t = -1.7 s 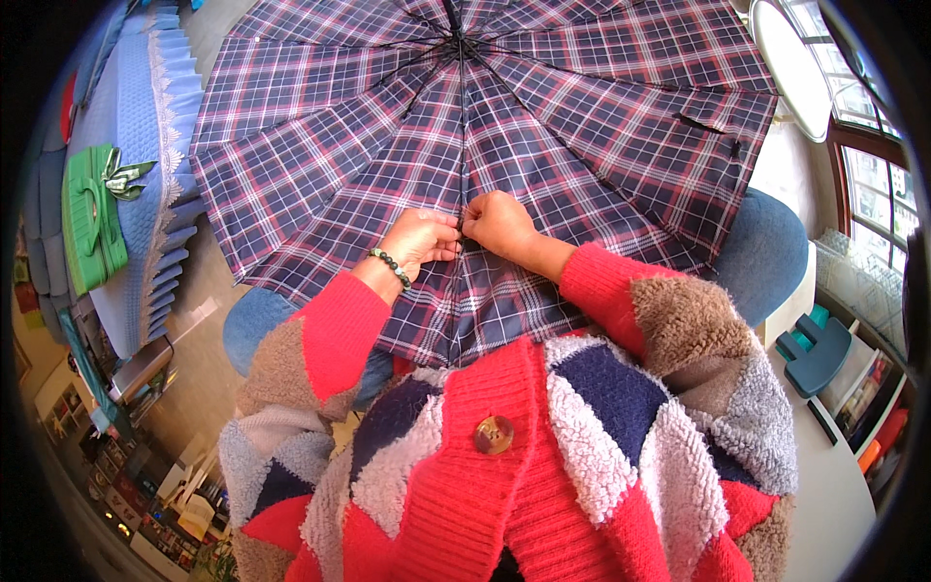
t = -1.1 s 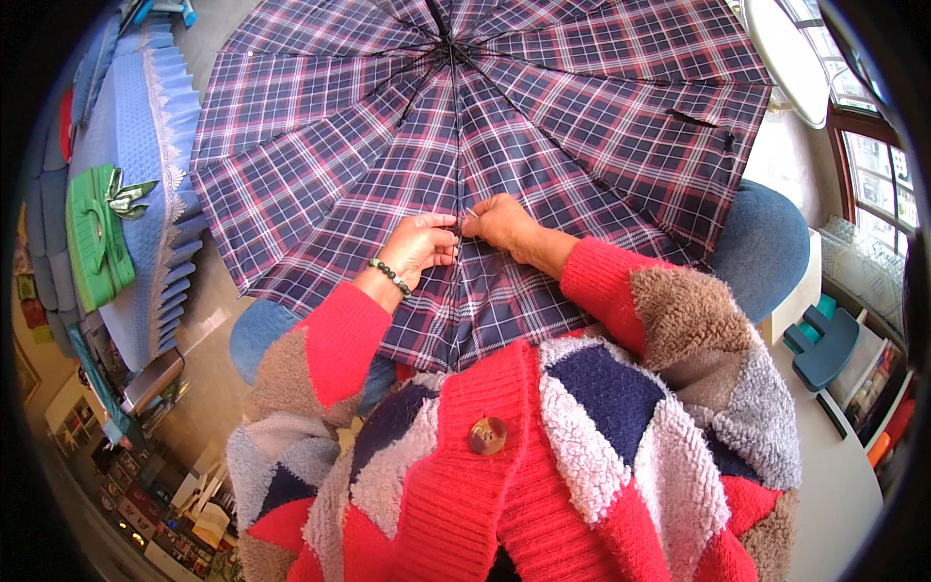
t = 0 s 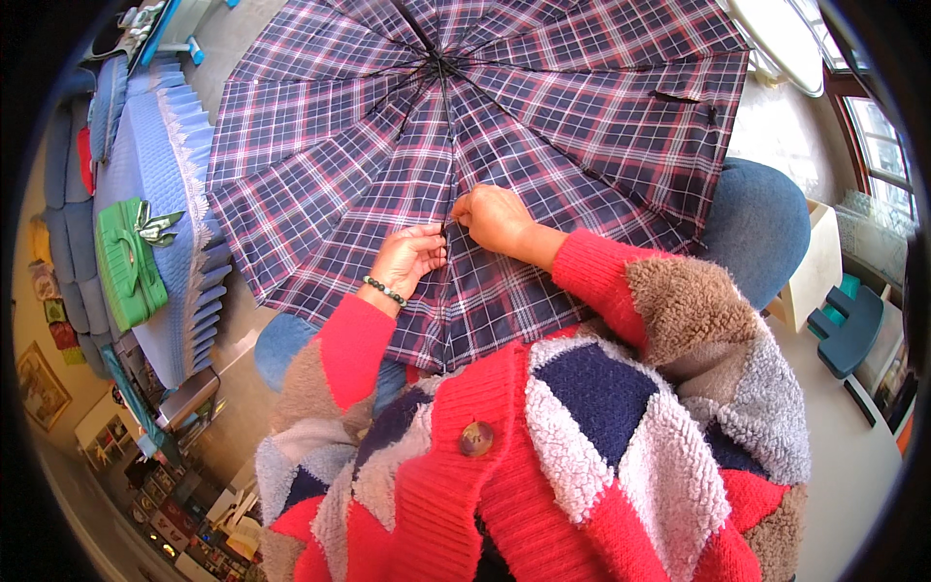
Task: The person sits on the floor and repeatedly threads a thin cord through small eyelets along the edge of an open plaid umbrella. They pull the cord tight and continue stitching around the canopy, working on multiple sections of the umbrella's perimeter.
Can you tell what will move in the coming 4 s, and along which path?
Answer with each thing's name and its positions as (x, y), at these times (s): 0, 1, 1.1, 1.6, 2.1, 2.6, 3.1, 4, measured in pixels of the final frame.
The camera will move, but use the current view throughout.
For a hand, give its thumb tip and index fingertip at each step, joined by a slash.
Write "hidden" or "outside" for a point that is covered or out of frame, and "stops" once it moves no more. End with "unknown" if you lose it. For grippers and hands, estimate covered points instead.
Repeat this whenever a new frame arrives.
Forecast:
open plaid umbrella: (445, 102) (431, 107) (431, 107) (429, 110) (425, 112) (422, 113) (434, 112) (451, 101)
sewing needle with thin thread: (452, 218) (451, 235) (451, 235) (451, 236) (467, 177) (577, 161) (609, 157) (632, 172)
left hand: (439, 238)/(442, 228) (443, 245)/(444, 240) (443, 246)/(444, 240) (445, 243)/(443, 240) (444, 245)/(441, 241) (447, 242)/(446, 241) (458, 237)/(458, 235) (477, 233)/(478, 229)
right hand: (464, 218)/(461, 218) (462, 239)/(461, 239) (462, 238)/(462, 239) (459, 239)/(460, 236) (481, 184)/(475, 176) (597, 172)/(595, 163) (613, 165)/(618, 161) (643, 187)/(650, 184)

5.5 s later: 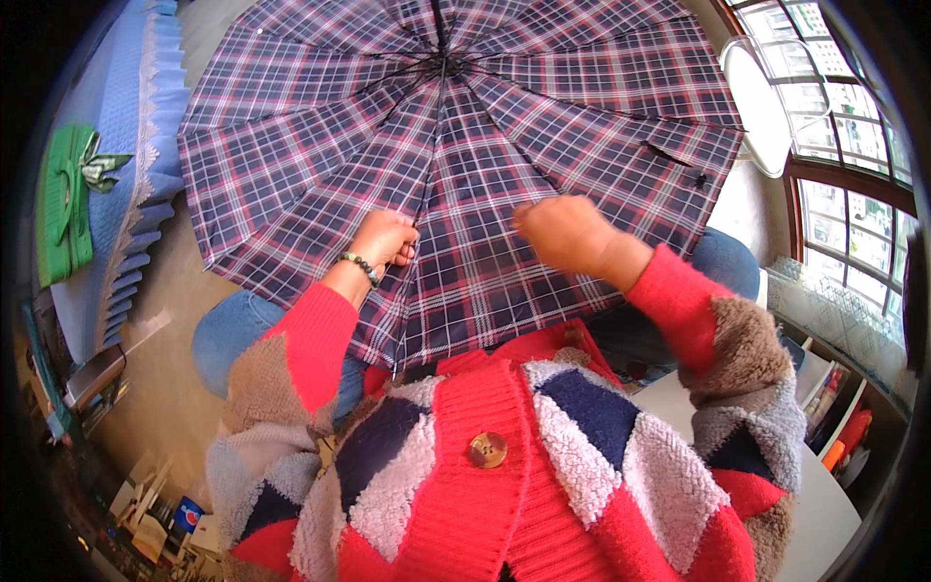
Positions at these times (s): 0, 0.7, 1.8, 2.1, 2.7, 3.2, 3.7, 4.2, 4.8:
sewing needle with thin thread: (515, 215) (471, 228) (434, 238) (429, 237) (423, 230) (420, 228) (417, 229) (413, 230) (410, 232)
left hand: (417, 233)/(415, 235) (414, 232)/(414, 229) (418, 239)/(418, 235) (418, 239)/(418, 235) (408, 240)/(409, 235) (406, 241)/(407, 235) (402, 241)/(404, 237) stops
right hand: (537, 235)/(533, 231) (481, 225)/(477, 228) (440, 237)/(444, 236) (436, 235)/(436, 236) (436, 233)/(431, 234) (429, 231)/(425, 232) (426, 233)/(420, 233) (424, 233)/(419, 234) (419, 236)/(416, 234)

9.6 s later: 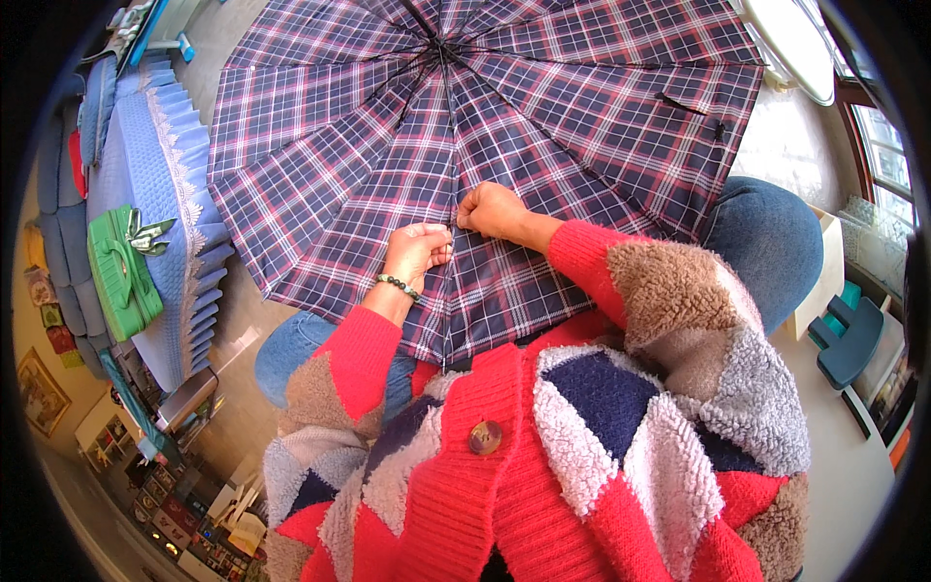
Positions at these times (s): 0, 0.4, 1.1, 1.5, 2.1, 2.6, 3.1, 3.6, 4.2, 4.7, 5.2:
open plaid umbrella: (447, 89) (447, 90) (445, 90) (437, 97) stops
sewing needle with thin thread: (455, 223) (455, 222) (454, 218) (444, 208) (443, 209) (437, 197) (442, 213) (440, 212) (433, 170) (441, 195) (430, 191)
right hand: (461, 221)/(461, 221) (461, 223)/(459, 219) (464, 221)/(459, 214) (455, 211)/(457, 207) (455, 212)/(450, 199) (436, 199)/(453, 190) (456, 218)/(457, 208) (452, 219)/(453, 206) (447, 178)/(447, 174) (453, 199)/(453, 186) (432, 191)/(439, 182)

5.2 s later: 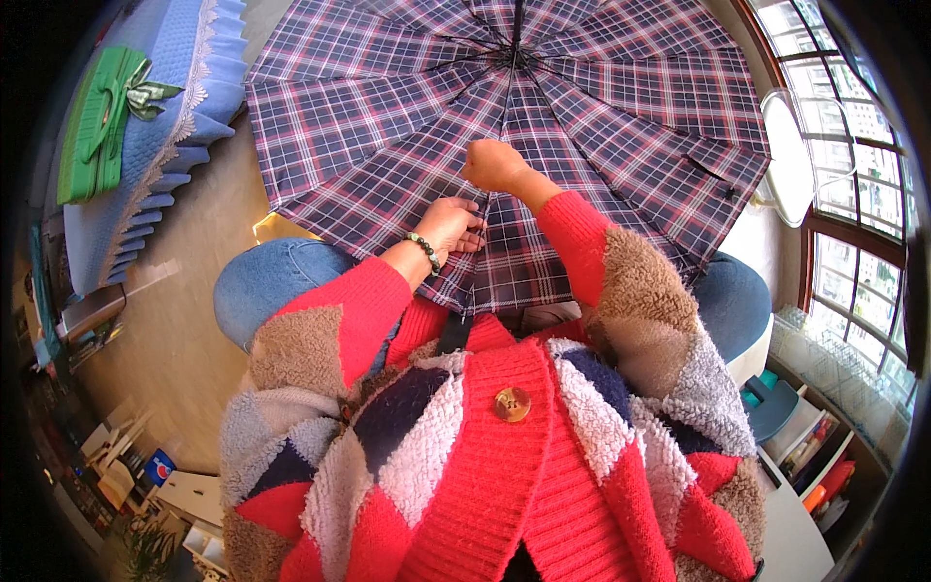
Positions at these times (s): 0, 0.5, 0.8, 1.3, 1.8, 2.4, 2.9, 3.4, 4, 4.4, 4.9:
sewing needle with thin thread: (464, 172) (440, 104) (432, 98) (413, 99) (456, 119) (486, 124) (476, 132) (467, 148) (480, 142) (496, 121) (492, 121)
left hand: (477, 219)/(476, 207) (480, 224)/(476, 205) (478, 224)/(477, 206) (478, 223)/(478, 207) (477, 219)/(480, 209) (487, 140)/(500, 140) (477, 144)/(483, 146) (462, 149)/(463, 155) (450, 124)/(465, 120) (457, 109)/(470, 109) (503, 139)/(508, 120)
right hand: (468, 171)/(474, 167) (446, 117)/(445, 109) (439, 110)/(438, 101) (420, 117)/(416, 104) (469, 134)/(454, 123) (496, 122)/(492, 119) (483, 127)/(481, 128) (475, 145)/(474, 148) (485, 142)/(485, 142) (502, 122)/(505, 120) (502, 116)/(503, 116)

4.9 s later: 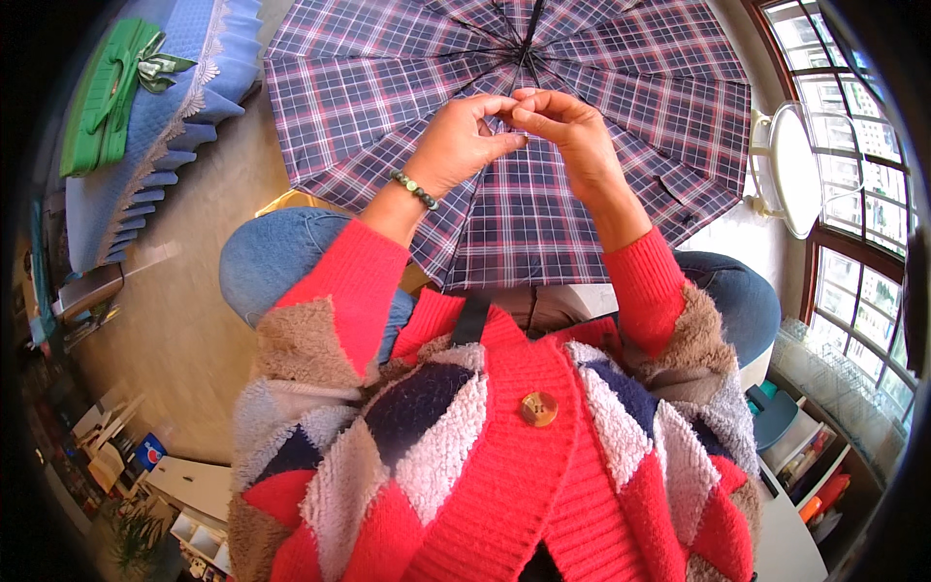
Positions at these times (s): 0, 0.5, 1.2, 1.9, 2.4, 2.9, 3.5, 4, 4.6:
sewing needle with thin thread: (511, 116) (503, 115) (467, 95) (465, 90) (481, 70) (485, 74) (463, 68) (459, 89) (477, 126)
left hand: (521, 135)/(526, 117) (488, 120)/(490, 115) (466, 92)/(465, 101) (459, 92)/(454, 102) (476, 69)/(483, 82) (477, 69)/(485, 80) (458, 61)/(467, 73) (457, 89)/(449, 98) (471, 129)/(465, 137)
right hand: (521, 111)/(522, 112) (521, 105)/(518, 106) (523, 108)/(521, 112) (536, 112)/(535, 115) (524, 132)/(505, 111) (484, 148)/(466, 141) (495, 136)/(487, 132) (524, 105)/(524, 107) (517, 107)/(523, 107)

